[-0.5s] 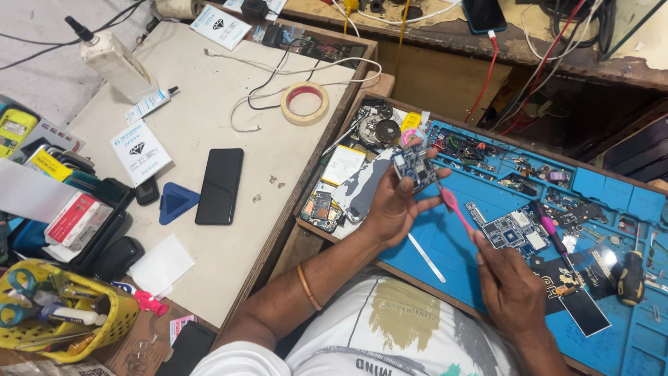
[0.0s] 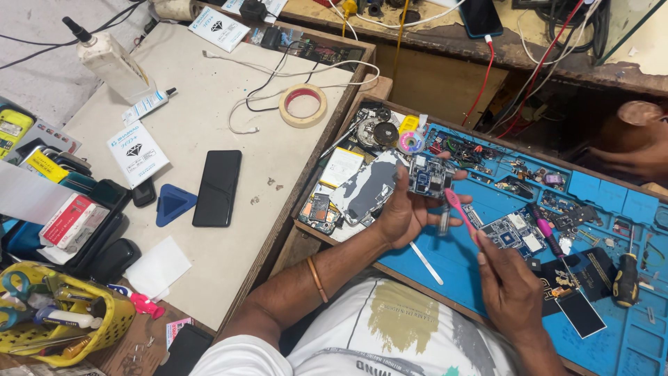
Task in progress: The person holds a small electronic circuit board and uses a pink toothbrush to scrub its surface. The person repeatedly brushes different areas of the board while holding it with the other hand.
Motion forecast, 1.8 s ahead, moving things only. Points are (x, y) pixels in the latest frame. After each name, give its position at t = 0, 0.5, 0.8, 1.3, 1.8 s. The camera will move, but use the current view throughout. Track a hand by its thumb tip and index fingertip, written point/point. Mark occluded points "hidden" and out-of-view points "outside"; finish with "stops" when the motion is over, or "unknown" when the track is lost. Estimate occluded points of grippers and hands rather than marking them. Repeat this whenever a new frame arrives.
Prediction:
small blue circuit board: (430, 176) (440, 192) (444, 199) (434, 194) (429, 188)
pink toothbrush: (464, 217) (466, 218) (475, 213) (484, 213) (481, 217)
left hand: (395, 169)/(445, 154) (419, 167)/(467, 175) (427, 177)/(466, 177) (413, 169)/(453, 174) (406, 162)/(449, 165)
right hand: (480, 257)/(481, 232) (479, 257)/(482, 232) (489, 252)/(493, 228) (496, 251)/(503, 228) (496, 252)/(499, 231)

